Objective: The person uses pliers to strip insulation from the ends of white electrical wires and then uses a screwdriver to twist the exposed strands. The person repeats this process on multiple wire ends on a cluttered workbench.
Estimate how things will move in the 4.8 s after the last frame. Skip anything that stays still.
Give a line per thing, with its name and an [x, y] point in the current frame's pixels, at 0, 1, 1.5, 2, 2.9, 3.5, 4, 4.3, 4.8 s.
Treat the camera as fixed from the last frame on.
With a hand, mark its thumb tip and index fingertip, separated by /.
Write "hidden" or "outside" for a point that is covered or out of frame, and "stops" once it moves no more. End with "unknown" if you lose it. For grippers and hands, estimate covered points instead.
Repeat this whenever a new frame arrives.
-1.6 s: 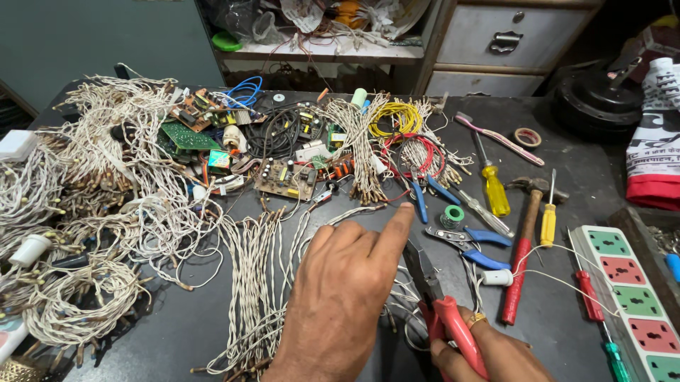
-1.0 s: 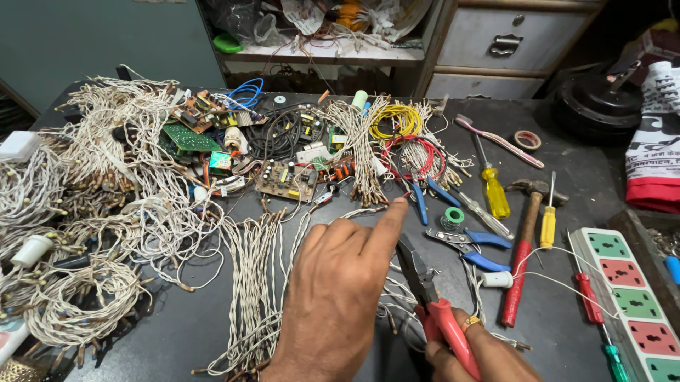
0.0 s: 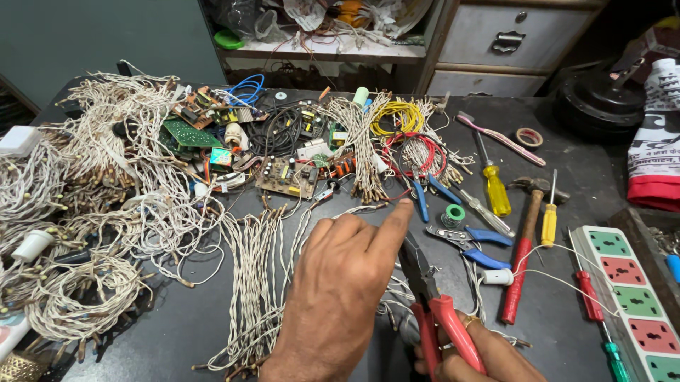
red-handled pliers: [431, 305] [429, 306] [432, 304] [434, 303] [433, 304] [435, 306] [465, 331] [558, 233] [524, 177]
left hand: [369, 257]/[400, 200] [372, 244]/[382, 231] [376, 244]/[387, 230] [378, 247]/[388, 232] [375, 245]/[383, 235] [373, 244]/[372, 235] [370, 237]/[369, 225] [366, 234]/[365, 216] [365, 234]/[360, 223]
right hand: [451, 360]/[440, 315] [446, 359]/[428, 315] [456, 368]/[417, 323] [460, 359]/[432, 319] [452, 349]/[452, 297] [448, 346]/[435, 310] [502, 326]/[476, 319] [565, 242]/[554, 258] [513, 198]/[551, 175]

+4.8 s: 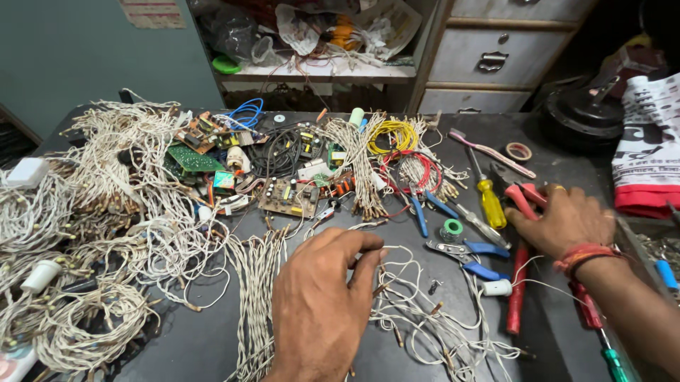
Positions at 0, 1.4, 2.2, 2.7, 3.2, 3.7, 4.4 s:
red-handled pliers: [518, 193] [535, 206] stops
bunch of white twisted wires: [409, 310] [402, 316] [419, 312] [422, 312] stops
left hand: [378, 256]/[372, 246] [375, 242]/[374, 229] [370, 247]/[368, 236] [376, 254]/[377, 241] [379, 257]/[382, 244] [385, 258]/[386, 244] [393, 259]/[394, 245]
right hand: [509, 212]/[544, 190] [433, 271]/[413, 265] [444, 269]/[429, 261] [442, 262]/[431, 254] [442, 268]/[431, 255] [439, 266]/[427, 258] [437, 265]/[425, 257]

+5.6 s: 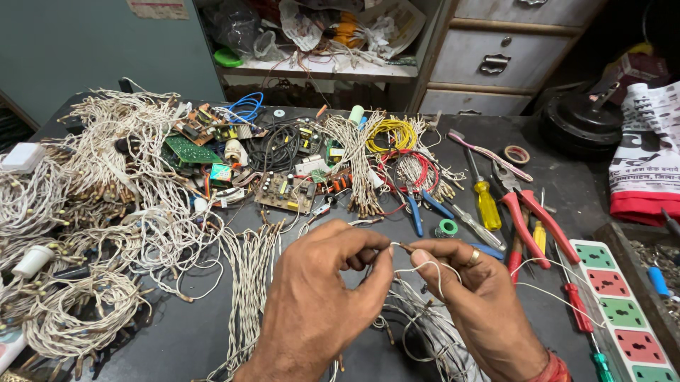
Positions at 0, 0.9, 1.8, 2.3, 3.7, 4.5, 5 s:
left hand: [387, 258]/[382, 244] [389, 261]/[385, 248] [374, 251]/[372, 234] [388, 259]/[386, 244] [391, 254]/[371, 242] [406, 277]/[393, 250] [393, 259]/[389, 243]
right hand: [425, 266]/[414, 254] [424, 266]/[414, 254] [461, 244]/[443, 234] [515, 215]/[503, 206] [442, 273]/[435, 247] [428, 273]/[423, 263] [465, 240]/[456, 230]

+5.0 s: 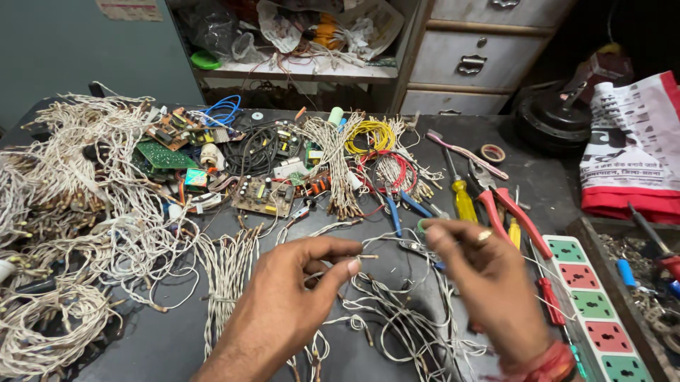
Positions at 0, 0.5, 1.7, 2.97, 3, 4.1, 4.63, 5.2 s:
clear-handled tester screwdriver: [449, 223] [451, 222] [441, 302] [453, 300] [456, 296] [483, 262] [481, 264] [472, 264]
bunch of white twisted wires: [391, 312] [385, 307] [384, 308] [386, 313] [387, 315] [424, 336] stops
left hand: [361, 262]/[358, 246] [352, 256]/[354, 242] [356, 239]/[355, 249] [369, 264]/[370, 262] [368, 264]/[369, 262] [413, 311]/[410, 312] [413, 314]/[409, 313] [410, 318]/[410, 316]
right hand: [434, 241]/[426, 230] [461, 243]/[469, 226] [414, 261]/[404, 243] [447, 226]/[423, 233] [463, 217]/[434, 227] [547, 203]/[520, 216] [540, 201]/[517, 219] [528, 201]/[505, 221]

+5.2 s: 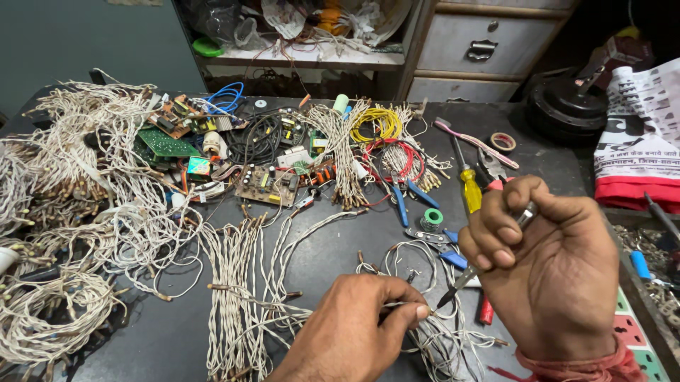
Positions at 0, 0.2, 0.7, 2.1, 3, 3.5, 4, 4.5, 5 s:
clear-handled tester screwdriver: [487, 256] [486, 259] [483, 256] hidden [441, 309] [443, 294] [459, 282] [486, 251] [476, 255]
bunch of white twisted wires: [433, 331] [435, 329] [435, 300] [374, 278] [394, 296] [388, 292] [394, 293] [413, 305] [421, 310]
left hand: [418, 311]/[417, 309] [419, 313]/[417, 310] [418, 312]/[416, 312] [441, 327]/[443, 321] [472, 367]/[464, 370] [470, 361]/[469, 355] [371, 238]/[355, 234] [385, 255]/[387, 240] [392, 272]/[394, 248]
right hand: [548, 189]/[523, 210] [545, 192]/[520, 213] [539, 193]/[510, 198] [450, 269]/[435, 249] [423, 337]/[413, 333] [425, 334]/[405, 320] [414, 311]/[410, 305] [439, 252]/[430, 235] [428, 254]/[422, 241]

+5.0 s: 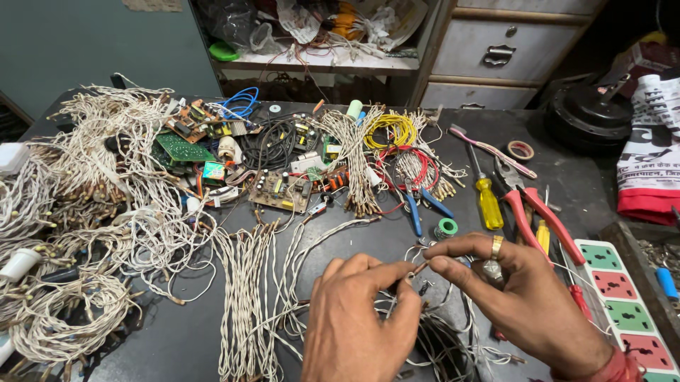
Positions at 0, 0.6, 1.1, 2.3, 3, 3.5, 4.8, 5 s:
clear-handled tester screwdriver: [492, 273] [488, 275] [546, 259] [512, 272] [499, 268] stops
bunch of white twisted wires: [433, 329] [433, 326] [440, 336] [448, 338] stops
left hand: [404, 289]/[407, 263] [418, 276]/[412, 272] [426, 293]/[420, 282] [428, 312]/[425, 306] [433, 316]/[429, 313] stops
right hand: [441, 270]/[435, 256] [449, 270]/[439, 258] [633, 218]/[572, 229] [603, 238]/[544, 236] [567, 224]/[525, 223] [565, 231]/[532, 236] [561, 231]/[531, 243] [564, 234]/[534, 243]

